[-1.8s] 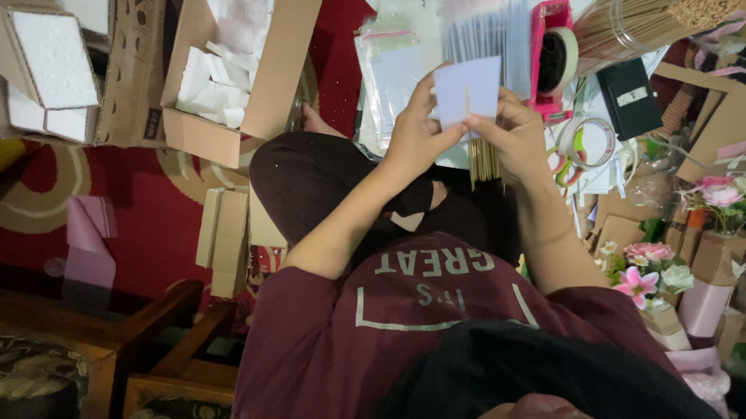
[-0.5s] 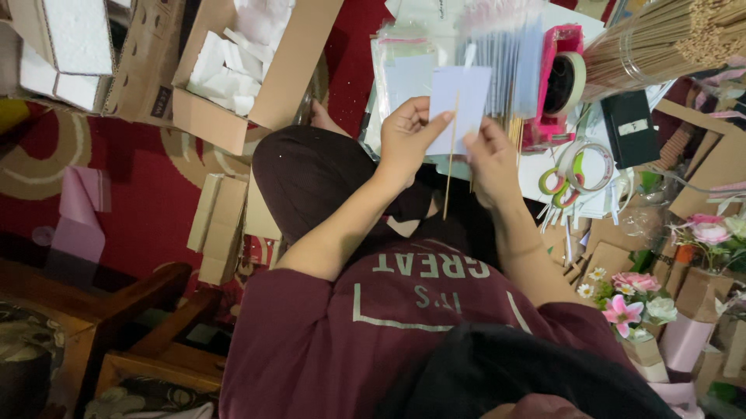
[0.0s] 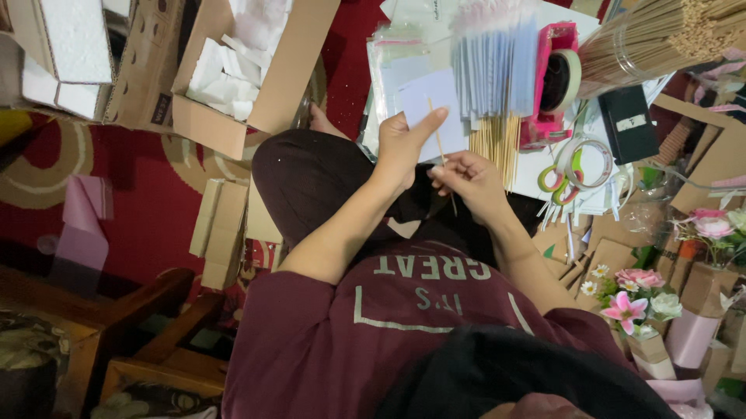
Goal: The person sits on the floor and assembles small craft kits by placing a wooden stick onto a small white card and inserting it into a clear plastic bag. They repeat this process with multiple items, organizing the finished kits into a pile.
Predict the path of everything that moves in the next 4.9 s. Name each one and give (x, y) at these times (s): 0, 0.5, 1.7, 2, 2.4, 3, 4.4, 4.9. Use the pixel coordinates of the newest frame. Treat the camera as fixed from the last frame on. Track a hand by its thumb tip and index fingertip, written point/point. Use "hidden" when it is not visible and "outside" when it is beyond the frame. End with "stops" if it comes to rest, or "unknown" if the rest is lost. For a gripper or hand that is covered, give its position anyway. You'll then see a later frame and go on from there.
bagged white card with wooden stick: (432, 113) (475, 96) (533, 63) (526, 73) (525, 77) (517, 82) hidden hidden
white card in clear sleeve: (400, 73) (400, 73) (400, 73) (400, 73) (400, 73) (400, 73) (400, 73) (384, 78)
left hand: (446, 110)/(441, 115) (495, 94)/(487, 100) (501, 43)/(514, 57) (493, 46)/(512, 58) (485, 46)/(500, 61) (491, 48)/(513, 58) (396, 91)/(378, 88) (372, 77)/(371, 85)
right hand: (436, 170)/(438, 160) (479, 171)/(485, 166) (532, 144)/(536, 135) (527, 149)/(529, 138) (526, 148)/(528, 137) (518, 151)/(521, 135) (682, 22)/(702, 17) (675, 82)/(673, 98)

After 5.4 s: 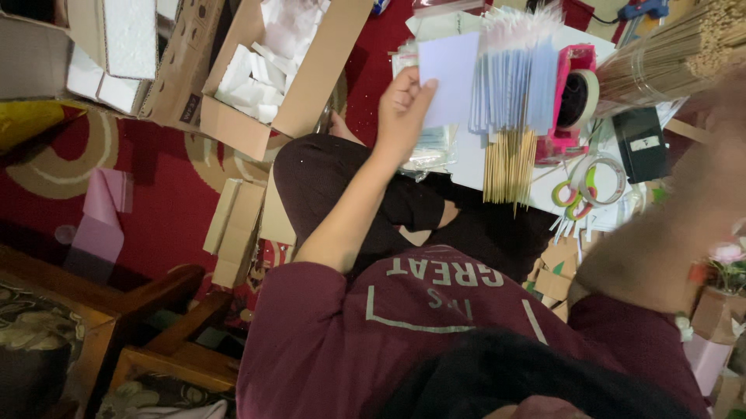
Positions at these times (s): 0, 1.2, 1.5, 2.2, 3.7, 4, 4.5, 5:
white card in clear sleeve: (449, 79) (467, 97) (470, 96) (475, 90) (516, 87) (555, 102) (564, 107) (565, 103)
thin wooden stick: hidden (479, 127) (482, 130) (482, 131) (514, 137) (544, 146) stops
left hand: (434, 84)/(439, 78) (465, 94)/(452, 85) (467, 93)/(458, 84) (480, 95)/(472, 65) (521, 124)/(513, 121) (547, 134)/(546, 127) (554, 135)/(552, 126) (556, 130)/(551, 124)
right hand: (647, 85)/(668, 66) (484, 141)/(484, 137) (486, 143)/(484, 139) (483, 144)/(480, 138) (592, 131)/(596, 129) (595, 125)/(587, 128) (591, 123)/(592, 124) (589, 138)/(592, 125)

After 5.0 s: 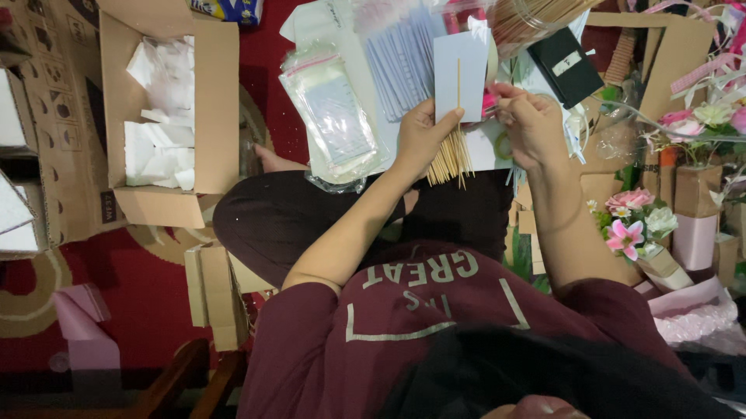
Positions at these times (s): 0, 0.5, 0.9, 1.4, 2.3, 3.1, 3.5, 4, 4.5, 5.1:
white card in clear sleeve: (459, 77) (457, 78) (457, 77) (454, 85) (407, 90) (405, 90) (407, 95) (414, 110) (418, 113) (455, 77)
thin wooden stick: (458, 123) (456, 124) (457, 125) (456, 137) (431, 142) (430, 144) (427, 149) (425, 158) (428, 160) (459, 127)
left hand: (460, 109)/(455, 103) (459, 107)/(453, 103) (459, 108)/(453, 104) (455, 123)/(449, 118) (427, 129)/(420, 128) (424, 131)/(421, 133) (425, 135)/(423, 126) (424, 146)/(421, 148) (427, 149)/(420, 149) (458, 114)/(455, 98)
right hand: (498, 102)/(496, 86) (497, 108)/(502, 102) (491, 113)/(494, 110) (498, 121)/(496, 120) (418, 100)/(405, 86) (409, 104)/(407, 90) (400, 107)/(428, 71) (403, 117)/(402, 95) (412, 99)/(419, 95) (496, 96)/(493, 105)

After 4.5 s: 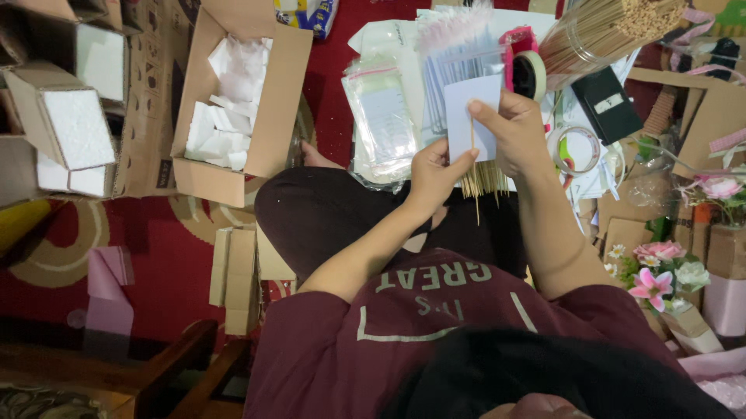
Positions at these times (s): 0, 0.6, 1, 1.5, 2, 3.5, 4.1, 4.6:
white card in clear sleeve: (472, 118) (508, 93) (510, 97) (511, 96) (518, 94) (376, 78) (388, 82) (391, 83)
thin wooden stick: (474, 162) (505, 139) (507, 141) (506, 141) (504, 153) (417, 128) (431, 132) (431, 134)
left hand: (475, 152)/(468, 151) (507, 126)/(505, 113) (509, 126)/(509, 114) (508, 126)/(509, 114) (509, 131)/(506, 125) (389, 104)/(391, 96) (404, 99)/(410, 99) (406, 100)/(412, 103)
right hand: (469, 104)/(476, 102) (544, 116)/(540, 123) (538, 114)/(545, 128) (543, 118)/(553, 135) (540, 133)/(539, 136) (497, 123)/(493, 116) (466, 112)/(433, 112) (451, 115)/(424, 114)

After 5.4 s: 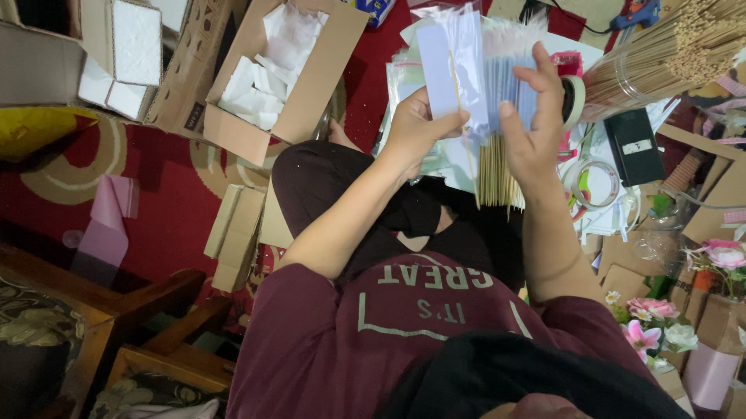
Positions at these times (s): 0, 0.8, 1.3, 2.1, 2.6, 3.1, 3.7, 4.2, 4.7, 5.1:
white card in clear sleeve: (452, 72) (470, 102) (444, 68) (613, 76) (591, 68) (540, 86) (534, 94) hidden hidden hidden
thin wooden stick: (466, 128) (464, 141) (466, 122) (586, 153) (571, 139) (541, 146) (527, 154) hidden hidden hidden
stack of bagged cards: (414, 107) (414, 107) (414, 107) (414, 107) (414, 107) (414, 107) (414, 107) (414, 107) (427, 113) (427, 117)
left hand: (466, 112)/(462, 100) (464, 138)/(452, 118) (461, 112)/(448, 107) (550, 46)/(586, 35) (524, 58)/(559, 55) (517, 73)/(523, 81) (491, 70)/(513, 54) (430, 141)/(418, 111) (421, 136)/(413, 101) (416, 140)/(408, 99)
right hand: (502, 104)/(508, 73) (464, 129)/(467, 137) (469, 153)/(481, 145) (579, 173)/(585, 163) (566, 159)/(571, 150) (543, 154)/(548, 142) (528, 165)/(532, 153) (437, 149)/(452, 123) (424, 147)/(460, 115) (421, 145)/(457, 112)

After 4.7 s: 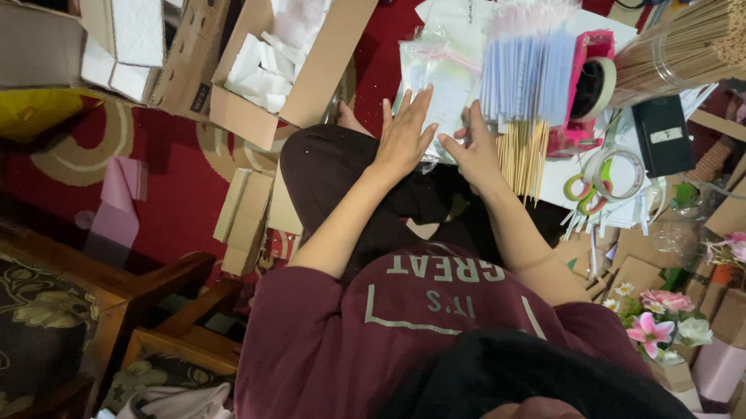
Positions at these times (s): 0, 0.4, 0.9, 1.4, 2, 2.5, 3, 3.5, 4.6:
stack of bagged cards: (443, 100) (443, 104) (444, 121) (478, 118) (531, 102) (563, 88) (527, 82) (444, 79) (442, 104)
clear plastic packet with pale cards: hidden hidden hidden (424, 79) (410, 53) (442, 89) (442, 67) hidden hidden
left hand: (437, 126)/(430, 87) (431, 129)/(425, 86) (413, 117)/(412, 83) (412, 108)/(406, 93) (395, 60)/(370, 55) (431, 93)/(421, 79) (487, 117)/(468, 60) (439, 98)/(421, 63) (447, 113)/(428, 82)
right hand: (440, 137)/(479, 103) (437, 135)/(476, 100) (439, 138)/(489, 90) (472, 137)/(536, 93) (518, 135)/(599, 99) (546, 125)/(646, 82) (509, 113)/(621, 57) (550, 103)/(569, 72) (741, 15)/(743, 44)

